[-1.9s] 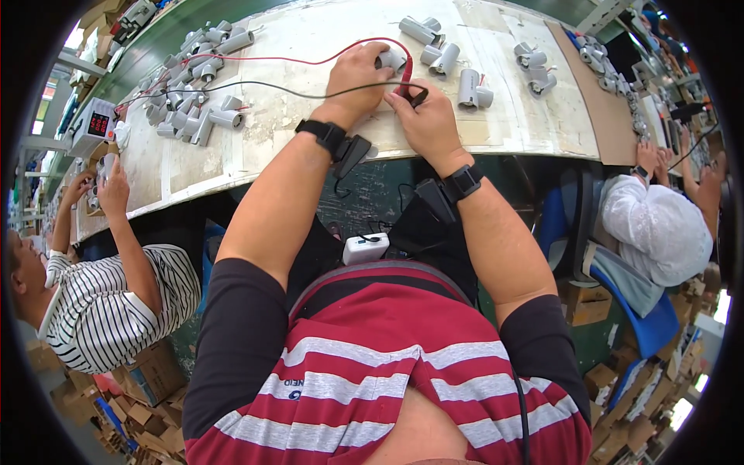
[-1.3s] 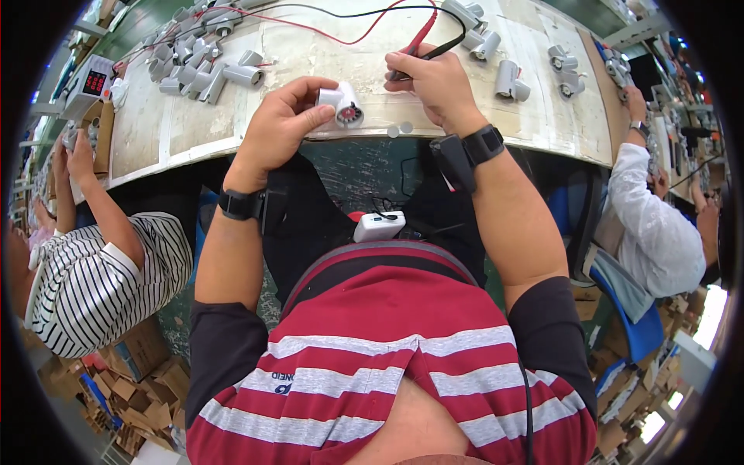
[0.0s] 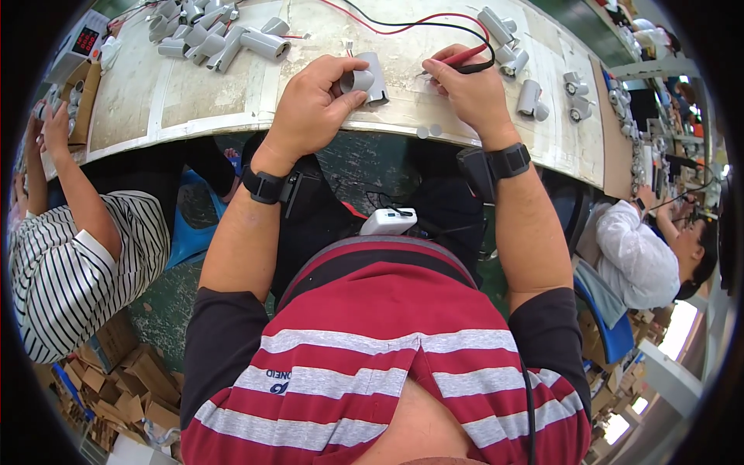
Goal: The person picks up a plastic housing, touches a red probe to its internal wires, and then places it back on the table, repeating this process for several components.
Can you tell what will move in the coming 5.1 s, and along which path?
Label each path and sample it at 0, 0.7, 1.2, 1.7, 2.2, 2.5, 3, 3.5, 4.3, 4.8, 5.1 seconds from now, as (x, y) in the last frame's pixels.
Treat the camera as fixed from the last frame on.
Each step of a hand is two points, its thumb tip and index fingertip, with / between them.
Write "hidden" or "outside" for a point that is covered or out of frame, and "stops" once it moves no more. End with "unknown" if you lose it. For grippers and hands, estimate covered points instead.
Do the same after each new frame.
red and black test probes: (460, 62) (442, 50) (441, 49) (414, 40) (399, 42) (396, 44) (395, 35) (393, 31) (407, 34) (408, 46) (407, 48)
gray plastic housing: (367, 79) (362, 81) (353, 88) (353, 93) (357, 86) (363, 86) (368, 103) (362, 114) (353, 104) (311, 73) (327, 62)
left hand: (363, 96)/(365, 70) (363, 97)/(364, 70) (353, 92)/(363, 62) (351, 81)/(363, 65) (348, 73)/(362, 62) (345, 74)/(357, 63) (337, 67)/(351, 55) (340, 60)/(350, 38) (354, 67)/(360, 46) (335, 73)/(339, 42) (351, 84)/(352, 52)
right hand: (426, 63)/(431, 67) (410, 51)/(416, 43) (410, 49)/(418, 40) (383, 37)/(385, 37) (367, 43)/(372, 45) (364, 47)/(370, 47) (365, 33)/(372, 40) (363, 36)/(368, 38) (377, 34)/(382, 39) (379, 45)/(386, 51) (379, 46)/(386, 52)

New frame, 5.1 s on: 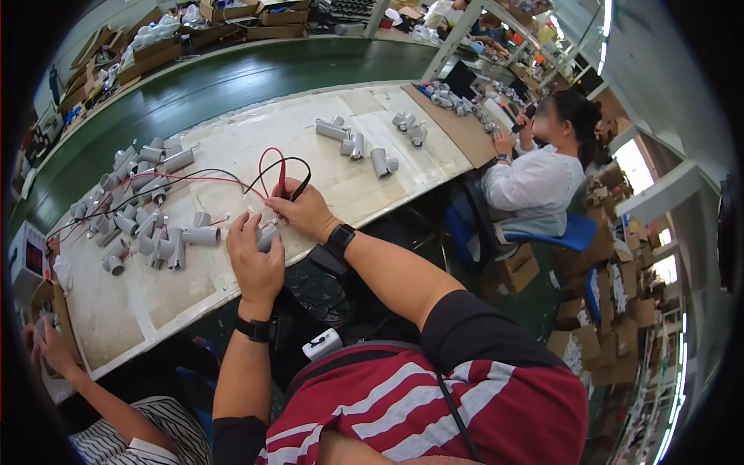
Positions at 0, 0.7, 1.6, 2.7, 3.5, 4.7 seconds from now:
red and black test probes: (286, 192) (295, 148) (328, 133) (298, 187) (296, 186) (296, 181)
gray plastic housing: (266, 236) (178, 268) (229, 264) hidden hidden hidden
gray plastic housing: (353, 145) (353, 145) (305, 186) (281, 236) (282, 233) (275, 224)
left hand: (270, 238)/(258, 217) (175, 279)/(164, 256) (323, 190)/(311, 164) (294, 243)/(273, 215) (294, 242)/(273, 212) (287, 232)/(262, 207)
right hand: (269, 202)/(275, 203) (280, 163)/(285, 165) (319, 149)/(322, 142) (279, 198)/(283, 197) (278, 197)/(283, 195) (277, 193)/(282, 191)

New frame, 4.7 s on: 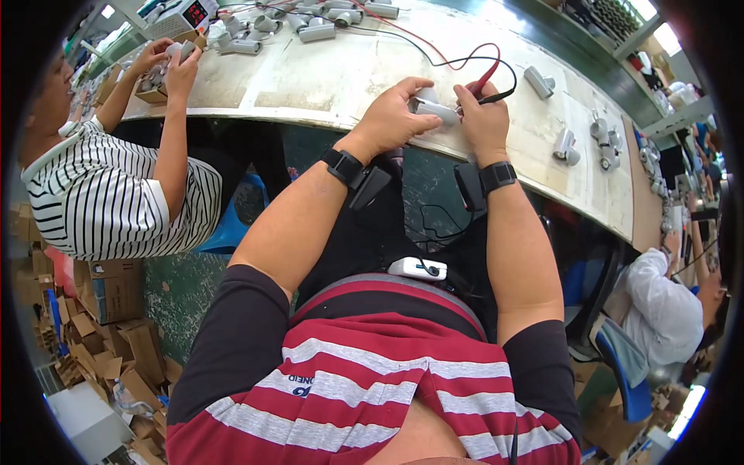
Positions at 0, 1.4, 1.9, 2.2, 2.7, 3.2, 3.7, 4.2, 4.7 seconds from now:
red and black test probes: (480, 92) (566, 68) (511, 88) (503, 91) (465, 107) (457, 108) (454, 111) stops
gray plastic housing: (566, 146) hidden (431, 122) (428, 114) (416, 136) (414, 140) stops
left hand: (437, 119)/(432, 85) (560, 166)/(574, 134) (434, 145)/(442, 93) (445, 123)/(434, 107) (384, 102)/(431, 132) (382, 107)/(430, 136) (379, 110)/(430, 138) unknown
right hand: (455, 87)/(461, 91) (549, 61)/(560, 58) (487, 80)/(487, 85) (480, 81)/(479, 85) (441, 100)/(446, 103) (430, 103)/(436, 106) (430, 108)/(435, 109) stops

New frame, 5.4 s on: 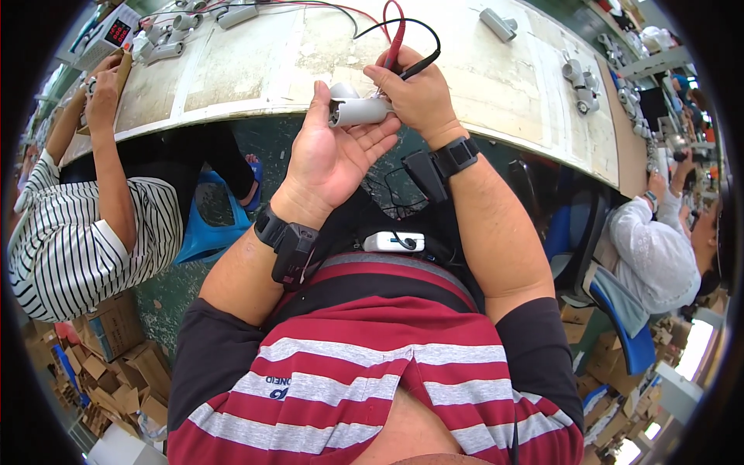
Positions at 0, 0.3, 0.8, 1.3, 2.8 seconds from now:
red and black test probes: (396, 65) (397, 66) (397, 66) (398, 66) (431, 62)
gray plastic housing: (357, 109) (357, 111) (355, 113) hidden (265, 69)
right hand: (366, 71)/(378, 70) (367, 70)/(378, 70) (367, 70)/(378, 70) (368, 70)/(380, 69) (407, 52)/(407, 54)

